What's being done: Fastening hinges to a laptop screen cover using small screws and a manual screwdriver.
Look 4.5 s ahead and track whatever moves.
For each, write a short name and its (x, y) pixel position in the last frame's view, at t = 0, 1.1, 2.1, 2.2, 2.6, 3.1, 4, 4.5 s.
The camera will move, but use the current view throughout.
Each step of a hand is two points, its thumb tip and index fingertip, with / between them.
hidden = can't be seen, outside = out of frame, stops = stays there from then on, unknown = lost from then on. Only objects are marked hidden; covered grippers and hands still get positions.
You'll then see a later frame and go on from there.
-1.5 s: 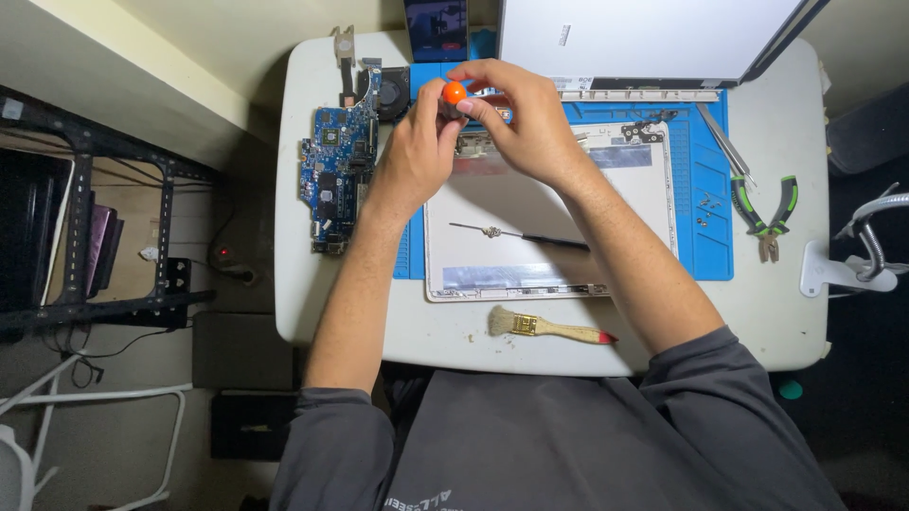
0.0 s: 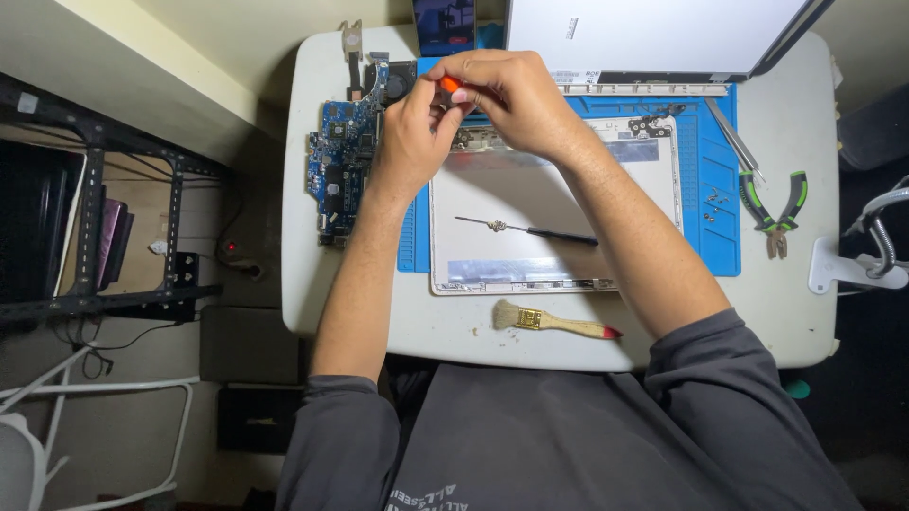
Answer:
orange and grey screwdriver: (450, 88) (460, 85) (422, 102) (422, 102) (424, 102) (426, 98) (425, 91) (434, 150)
left hand: (460, 108)/(449, 90) (459, 107)/(452, 104) (439, 118)/(423, 104) (442, 118)/(425, 99) (444, 118)/(422, 99) (440, 118)/(424, 100) (439, 112)/(422, 107) (441, 145)/(437, 144)
right hand: (452, 89)/(430, 78) (455, 86)/(448, 73) (423, 103)/(399, 93) (425, 103)/(401, 93) (422, 105)/(402, 93) (423, 99)/(402, 92) (423, 103)/(414, 86) (704, 201)/(721, 197)

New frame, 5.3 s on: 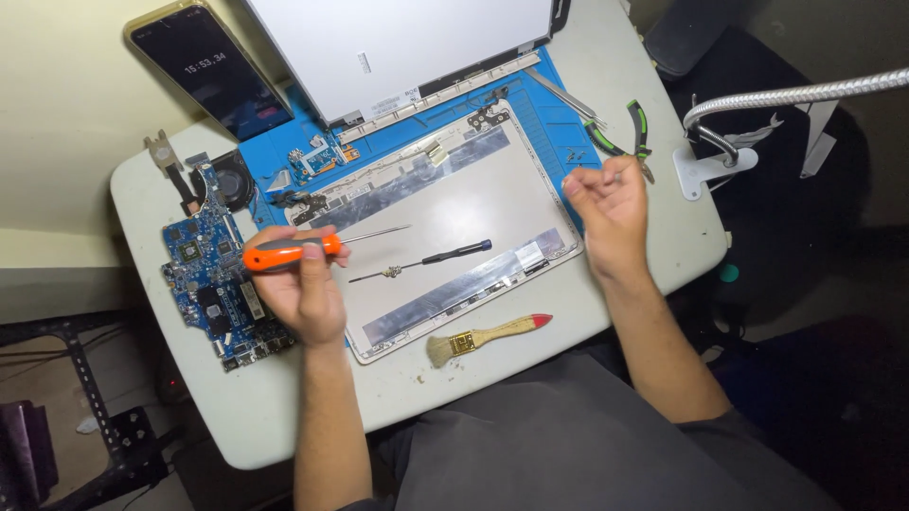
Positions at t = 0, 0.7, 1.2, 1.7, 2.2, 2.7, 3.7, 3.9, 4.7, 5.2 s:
orange and grey screwdriver: (305, 248) (407, 265) (408, 260) (394, 202) (432, 101) (439, 98) (465, 79) (479, 75) (487, 81) (489, 77)
small metal screw: hidden (512, 225) (499, 227) (472, 183) (479, 125) (476, 126) hidden hidden hidden hidden
left hand: (310, 245)/(295, 231) (428, 263)/(402, 253) (427, 260)/(405, 246) (410, 194)/(391, 188) (451, 101)/(439, 95) (459, 98)/(445, 94) (484, 92)/(474, 88) (477, 99)/(478, 65) (480, 95)/(479, 66) (485, 101)/(473, 64)
right hand: (574, 178)/(607, 180) (517, 220)/(531, 222) (510, 222)/(517, 215) (518, 204)/(535, 198) (502, 220)/(507, 212) (499, 219)/(507, 213) (503, 213)/(513, 200) (522, 123)/(519, 79) (496, 80)/(457, 60) (494, 75)/(462, 57)

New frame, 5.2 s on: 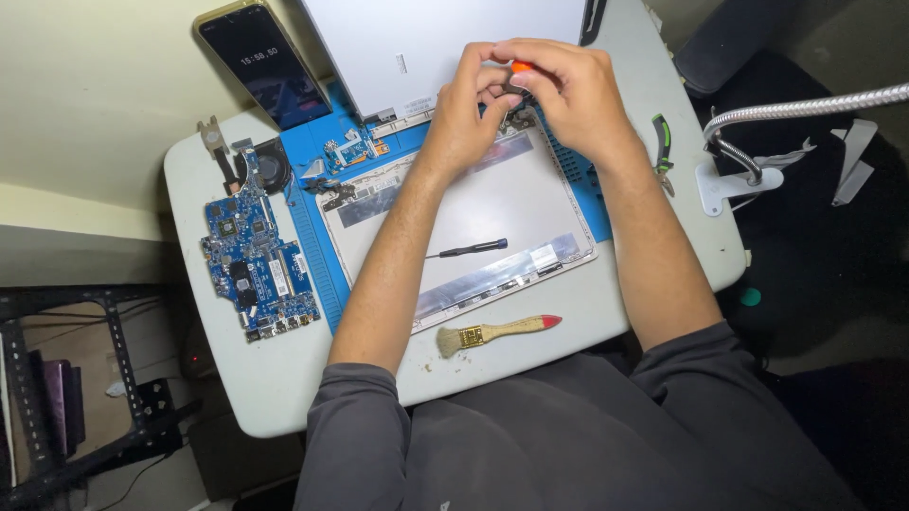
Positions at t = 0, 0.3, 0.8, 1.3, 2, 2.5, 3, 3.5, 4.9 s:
orange and grey screwdriver: (520, 74) (512, 67) (521, 71) (522, 73) (503, 74) (512, 68) (442, 112) (440, 127) (460, 156)
left hand: (514, 98)/(506, 61) (507, 92)/(515, 55) (518, 94)/(520, 64) (518, 93)/(518, 66) (509, 89)/(506, 77) (508, 88)/(512, 73) (454, 109)/(442, 92) (454, 125)/(440, 109) (469, 152)/(450, 138)
right hand: (524, 70)/(495, 52) (498, 74)/(494, 35) (508, 76)/(494, 36) (512, 79)/(492, 43) (512, 68)/(486, 65) (514, 67)/(493, 58) (607, 162)/(618, 144) (594, 172)/(604, 163) (557, 177)/(573, 186)

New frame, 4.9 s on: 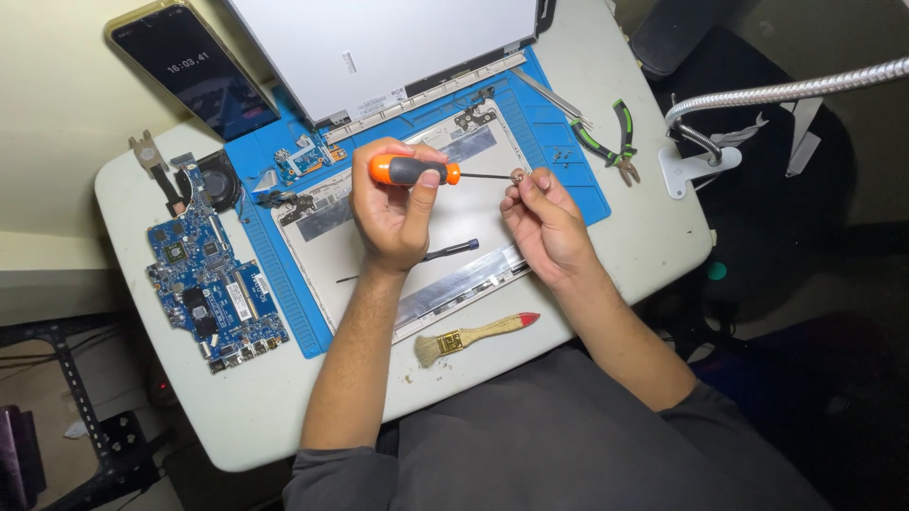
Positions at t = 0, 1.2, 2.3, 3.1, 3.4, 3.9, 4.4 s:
orange and grey screwdriver: (423, 172) (431, 89) (362, 122) (355, 163) (366, 166) (352, 178) (353, 184)
small metal screw: (517, 177) hidden hidden (464, 148) (471, 162) (481, 183) (489, 118)
left hand: (433, 168)/(411, 154) (456, 99)/(436, 74) (383, 124)/(363, 105) (376, 168)/(358, 144) (378, 162)/(356, 144) (350, 167)/(330, 151) (350, 173)/(332, 160)
right hand: (526, 179)/(543, 187) (507, 108)/(514, 81) (465, 108)/(459, 115) (469, 141)/(469, 147) (494, 171)/(505, 176) (488, 185)/(485, 173) (490, 115)/(489, 114)

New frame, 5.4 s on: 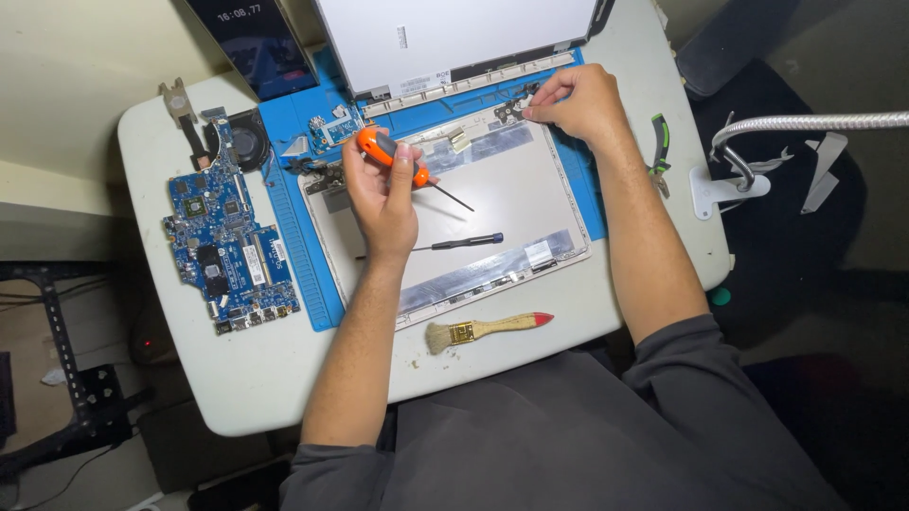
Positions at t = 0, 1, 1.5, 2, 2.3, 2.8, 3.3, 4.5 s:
orange and grey screwdriver: (399, 160) (444, 116) (558, 38) (557, 42) (555, 44) (572, 58) (561, 56) (573, 71)
left hand: (401, 151)/(386, 136) (461, 117)/(437, 87) (579, 53)/(570, 17) (576, 56)/(568, 21) (575, 57)/(567, 21) (570, 81)/(577, 21) (546, 86)/(572, 49) (567, 89)/(565, 61)
right hand: (521, 114)/(533, 108) (566, 96)/(570, 88) (547, 90)/(544, 75) (544, 89)/(543, 72) (544, 89)/(541, 75) (594, 66)/(599, 13) (539, 68)/(584, 41) (564, 70)/(561, 51)

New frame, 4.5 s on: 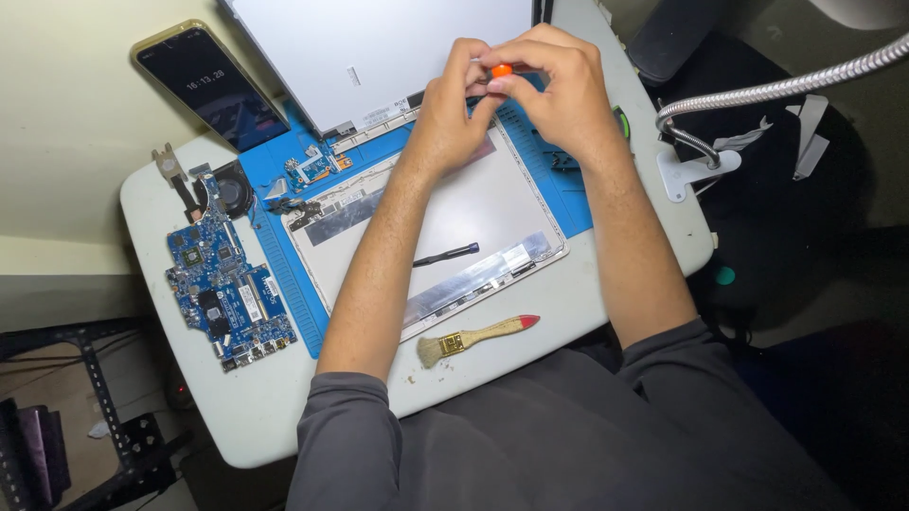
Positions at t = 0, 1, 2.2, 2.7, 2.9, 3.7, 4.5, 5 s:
orange and grey screwdriver: (500, 74) (497, 74) (494, 75) (486, 71) (493, 68) (492, 68) (398, 138) (376, 157)
left hand: (501, 91)/(491, 66) (497, 96)/(497, 65) (509, 90)/(492, 87) (477, 95)/(492, 83) (503, 95)/(505, 72) (500, 97)/(502, 89) (429, 141)/(413, 123) (404, 153)/(389, 140)
right hand: (491, 75)/(482, 58) (497, 68)/(482, 58) (498, 74)/(482, 58) (465, 75)/(484, 62) (467, 74)/(494, 62) (477, 77)/(483, 54) (564, 170)/(571, 157) (565, 167)/(584, 149)

